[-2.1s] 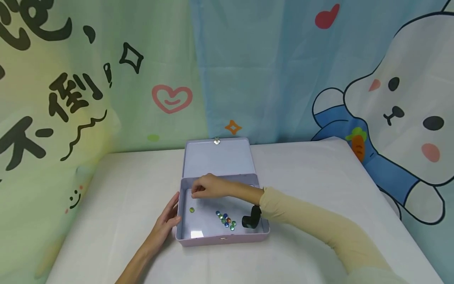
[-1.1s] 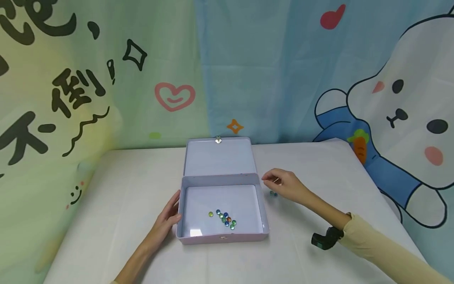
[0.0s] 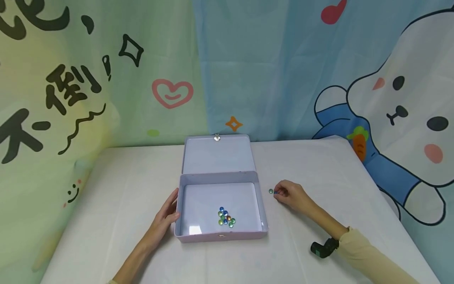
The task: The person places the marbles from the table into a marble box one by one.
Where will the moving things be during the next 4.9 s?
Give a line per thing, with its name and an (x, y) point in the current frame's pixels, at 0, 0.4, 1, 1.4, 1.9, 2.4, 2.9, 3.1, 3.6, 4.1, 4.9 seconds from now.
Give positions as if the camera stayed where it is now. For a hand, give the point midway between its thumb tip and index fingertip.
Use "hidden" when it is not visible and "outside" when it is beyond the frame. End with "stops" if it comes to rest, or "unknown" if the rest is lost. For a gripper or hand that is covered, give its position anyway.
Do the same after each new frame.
blue glass marble: (276, 192) (276, 192) (275, 192) (276, 193) (279, 192) (273, 186) (259, 186) (250, 187) (225, 184) (201, 189) (189, 200)
right hand: (279, 193) (279, 192) (279, 192) (280, 192) (283, 190) (277, 184) (264, 184) (256, 186) (231, 184) (208, 189) (196, 198)

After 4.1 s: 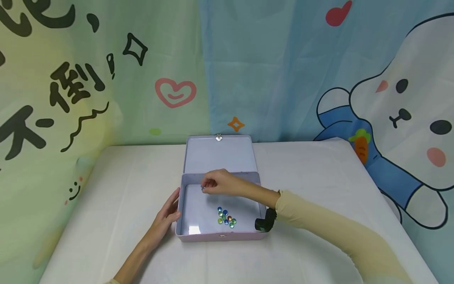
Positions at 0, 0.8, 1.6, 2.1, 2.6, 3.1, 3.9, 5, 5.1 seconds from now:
blue glass marble: (203, 189) (190, 199) (190, 203) (219, 217) stops
right hand: (209, 189) (197, 198) (196, 200) (195, 195) (201, 190) (237, 178) (274, 191) stops

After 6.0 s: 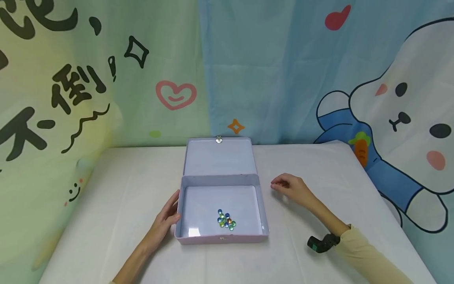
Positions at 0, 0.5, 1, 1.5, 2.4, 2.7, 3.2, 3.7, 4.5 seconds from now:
green glass marble: (272, 185) (263, 179) (239, 176) (213, 178) (193, 195) (193, 200) (193, 204) (193, 205) (203, 206)
right hand: (276, 184) (267, 178) (244, 177) (219, 179) (200, 196) (199, 199) stops

